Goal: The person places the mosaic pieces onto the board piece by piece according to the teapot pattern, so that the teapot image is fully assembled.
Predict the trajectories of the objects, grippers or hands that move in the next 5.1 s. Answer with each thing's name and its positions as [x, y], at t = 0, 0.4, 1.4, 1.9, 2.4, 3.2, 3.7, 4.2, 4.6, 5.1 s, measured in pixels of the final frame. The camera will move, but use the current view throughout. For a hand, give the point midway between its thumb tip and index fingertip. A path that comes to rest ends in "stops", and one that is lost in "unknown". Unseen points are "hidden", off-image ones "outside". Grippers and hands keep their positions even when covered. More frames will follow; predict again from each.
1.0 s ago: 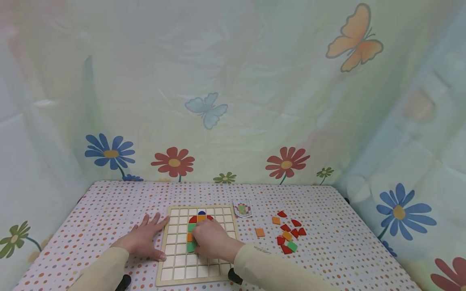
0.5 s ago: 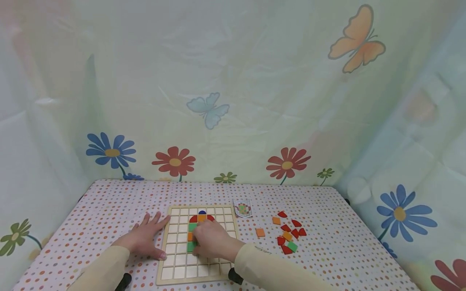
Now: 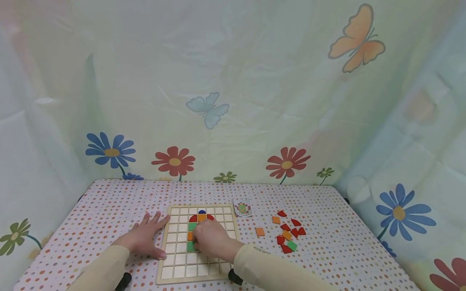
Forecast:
green square tile: [292, 245] [292, 245] [292, 245] [292, 245] [294, 244] [274, 240] [234, 241] [211, 253] [205, 256] [203, 256]
right hand: [205, 246] [210, 243] [292, 239] [302, 247] [305, 246] [286, 241] [246, 244] [223, 254] [218, 258] [216, 260]

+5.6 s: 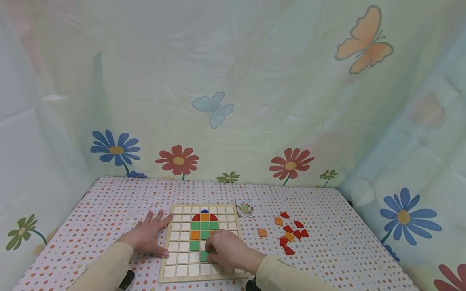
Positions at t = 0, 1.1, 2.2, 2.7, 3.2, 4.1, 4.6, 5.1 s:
orange square tile: [262, 233] hidden [262, 232] [262, 231] [250, 235] [225, 252] [218, 255] [216, 255]
right hand: [217, 258] [253, 237] [274, 235] [274, 234] [261, 238] [235, 254] [230, 257] [228, 258]

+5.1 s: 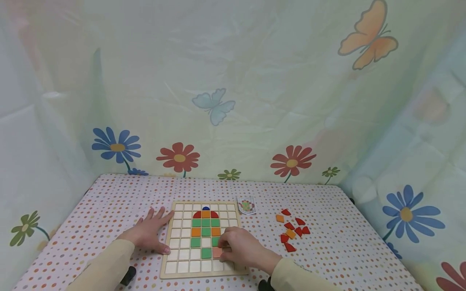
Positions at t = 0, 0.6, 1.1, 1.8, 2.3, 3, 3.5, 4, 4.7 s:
orange square tile: [291, 234] [291, 234] [291, 234] [291, 234] [290, 234] [290, 234] [291, 234] [291, 234] [269, 234]
right hand: [229, 255] [229, 253] [228, 253] [251, 241] [294, 227] [302, 235] [302, 235] [303, 235] [281, 237]

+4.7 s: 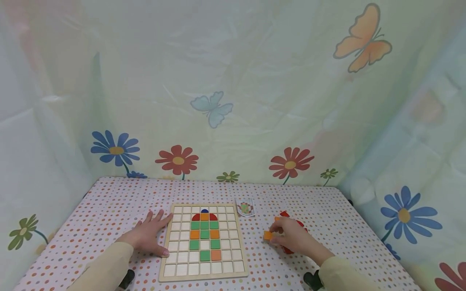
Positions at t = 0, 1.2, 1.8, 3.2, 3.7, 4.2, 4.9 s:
orange square tile: [268, 236] [198, 255] [194, 256] stops
right hand: [280, 238] [212, 257] [208, 259] [210, 252] [245, 236] [281, 222] [291, 221]

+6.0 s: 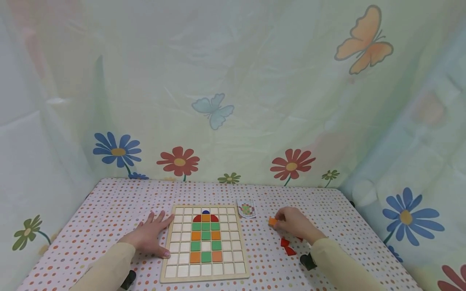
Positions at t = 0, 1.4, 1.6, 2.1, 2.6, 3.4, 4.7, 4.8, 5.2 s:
orange square tile: [272, 221] [211, 242] [210, 243] [207, 245] stops
right hand: [285, 225] [224, 244] [222, 245] [221, 247] [219, 248] [219, 246] [242, 232] [251, 228] [286, 218]

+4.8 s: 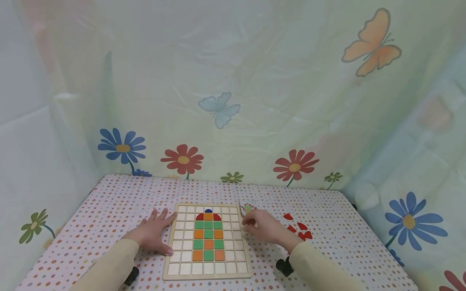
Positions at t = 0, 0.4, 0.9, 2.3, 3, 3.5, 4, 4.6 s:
red quarter-circle tile: [287, 243] [287, 243] [287, 243] [278, 240] [276, 239] [276, 239] [257, 232] [233, 224]
right hand: [254, 228] [289, 218] [297, 237] [286, 243] [284, 243] [284, 242] [266, 236] [242, 229]

